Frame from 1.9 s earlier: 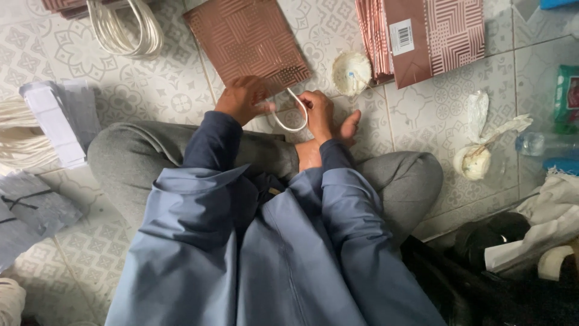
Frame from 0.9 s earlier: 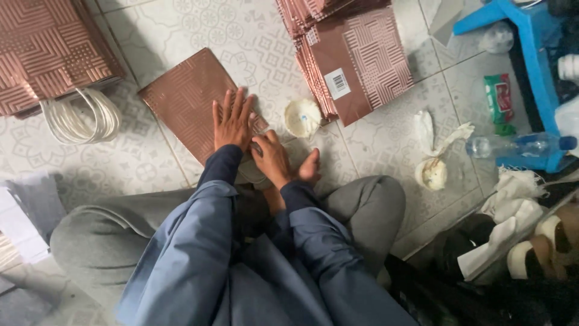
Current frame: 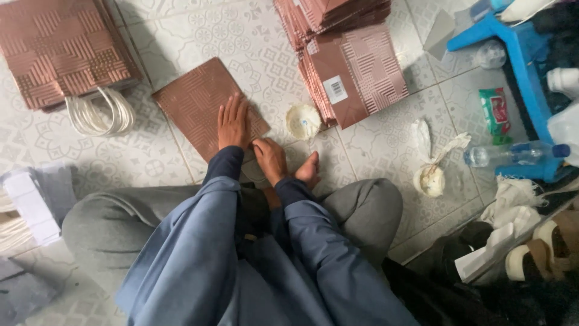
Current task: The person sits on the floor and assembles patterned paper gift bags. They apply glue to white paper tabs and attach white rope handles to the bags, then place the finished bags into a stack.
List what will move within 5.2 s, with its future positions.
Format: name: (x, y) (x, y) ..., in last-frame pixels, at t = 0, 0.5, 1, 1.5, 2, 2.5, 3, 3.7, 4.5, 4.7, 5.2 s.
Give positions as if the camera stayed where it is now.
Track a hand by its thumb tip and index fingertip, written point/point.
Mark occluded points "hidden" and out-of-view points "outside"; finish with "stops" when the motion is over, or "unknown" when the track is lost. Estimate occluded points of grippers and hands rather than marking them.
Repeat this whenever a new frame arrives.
copper patterned gift bag with rope handles: (206, 107) (203, 104) (203, 106) (210, 105) (209, 103) (210, 104) (209, 104) (219, 107) (104, 39) (63, 48) (65, 48)
left hand: (250, 114)/(247, 100) (250, 102)/(240, 86) (246, 104)/(235, 84) (241, 126)/(230, 110) (239, 128)/(230, 108) (240, 126)/(235, 106) (237, 124)/(227, 105) (223, 141)/(196, 134) (79, 88)/(44, 66) (32, 90)/(9, 77) (45, 85)/(24, 83)
right hand: (254, 145)/(253, 142) (252, 145)/(254, 142) (250, 129)/(255, 110) (244, 139)/(235, 122) (240, 130)/(242, 110) (240, 134)/(246, 114) (242, 135)/(241, 113) (245, 124)/(262, 97) (168, 67)/(186, 39) (126, 57)/(135, 30) (122, 70)/(134, 43)

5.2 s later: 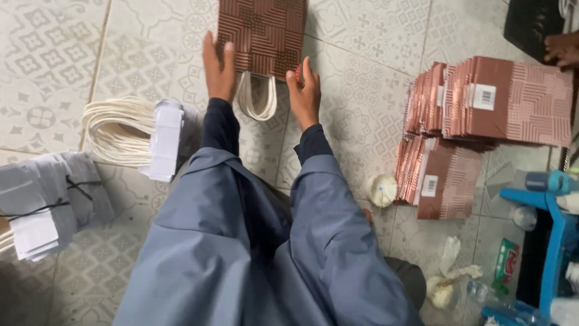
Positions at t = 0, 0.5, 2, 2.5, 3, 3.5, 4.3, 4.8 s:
copper patterned gift bag with rope handles: (262, 32) (264, 51) stops
flat patterned gift bag with barcode: (450, 183) (450, 183) (331, 155) (307, 148) (312, 150) (308, 148) stops
white rope handle with paper tab: hidden hidden hidden hidden hidden hidden (153, 134) (143, 141)
left hand: (228, 49)/(208, 33) (326, 134)/(331, 104) (284, 148)/(283, 136) (287, 162)/(283, 151) (294, 155)/(295, 138) (180, 166)/(141, 159) (171, 164)/(143, 155) (154, 169)/(132, 166)
right hand: (292, 75)/(310, 60) (367, 197)/(363, 180) (364, 198)/(378, 189) (319, 199)/(326, 187) (316, 207)/(319, 202) (207, 146)/(202, 128) (182, 131)/(180, 111) (165, 129)/(171, 110)

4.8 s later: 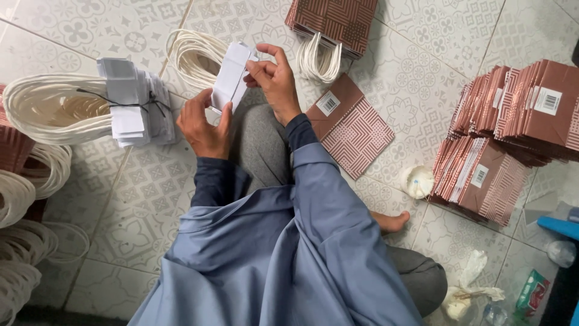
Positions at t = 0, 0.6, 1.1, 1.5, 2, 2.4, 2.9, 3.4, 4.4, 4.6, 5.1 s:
white rope handle with paper tab: (226, 72) (332, 107) (380, 170) (384, 167) (366, 166) (365, 163) (354, 159) stops
white rope handle with paper tab: (237, 87) (339, 115) (387, 179) (397, 181) (377, 180) (381, 179) (374, 180) stops
small white glue cup: (417, 182) (417, 182) (417, 182) (417, 182) (417, 182) (417, 182) (417, 182) (418, 176) (426, 184) (428, 183) (432, 184)
left hand: (228, 101)/(211, 93) (319, 134)/(317, 116) (369, 185)/(379, 170) (379, 167)/(386, 162) (367, 163)/(373, 162) (367, 161)/(373, 161) (368, 162)/(366, 136) (408, 193)/(419, 159) (409, 192)/(427, 167) stops
right hand: (247, 64)/(254, 51) (352, 120)/(368, 99) (396, 190)/(416, 182) (384, 188)/(384, 187) (435, 220)/(449, 217) (415, 206)/(416, 196) (434, 203)/(437, 199) (426, 202)/(430, 196) (437, 196)/(439, 190) stops

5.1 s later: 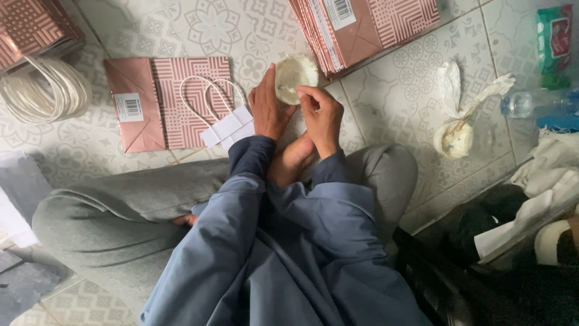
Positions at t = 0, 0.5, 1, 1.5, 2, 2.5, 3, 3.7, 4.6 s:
small blue-tipped glue brush: (294, 91) (302, 82) (317, 79) (305, 95) (245, 138) (241, 135) (244, 131) (248, 131) (248, 133)
small white glue cup: (296, 79) (296, 78) (297, 103) stops
left hand: (296, 98)/(271, 66) (297, 100)/(270, 66) (286, 122)/(266, 82) (249, 132)/(241, 105) (219, 145)/(200, 130) (221, 142)/(202, 127) (217, 141)/(206, 125) stops
right hand: (302, 95)/(297, 87) (320, 89)/(316, 81) (339, 101)/(340, 93) (325, 119)/(328, 113) (255, 145)/(256, 139) (253, 147)/(251, 139) (254, 140)/(251, 137) (252, 149)/(252, 152) (256, 150)/(257, 153)

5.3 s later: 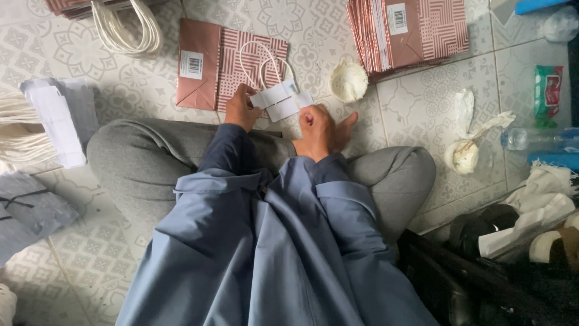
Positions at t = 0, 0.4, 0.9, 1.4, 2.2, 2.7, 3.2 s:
small blue-tipped glue brush: (297, 97) (283, 103) (270, 108) (269, 108) (291, 99) (302, 92) (299, 93)
right hand: (296, 119)/(295, 119) (291, 118)/(290, 117) (283, 120)/(282, 118) (282, 119)/(281, 117) (298, 113)/(297, 115) (293, 113)/(293, 117) (306, 112)/(305, 119)

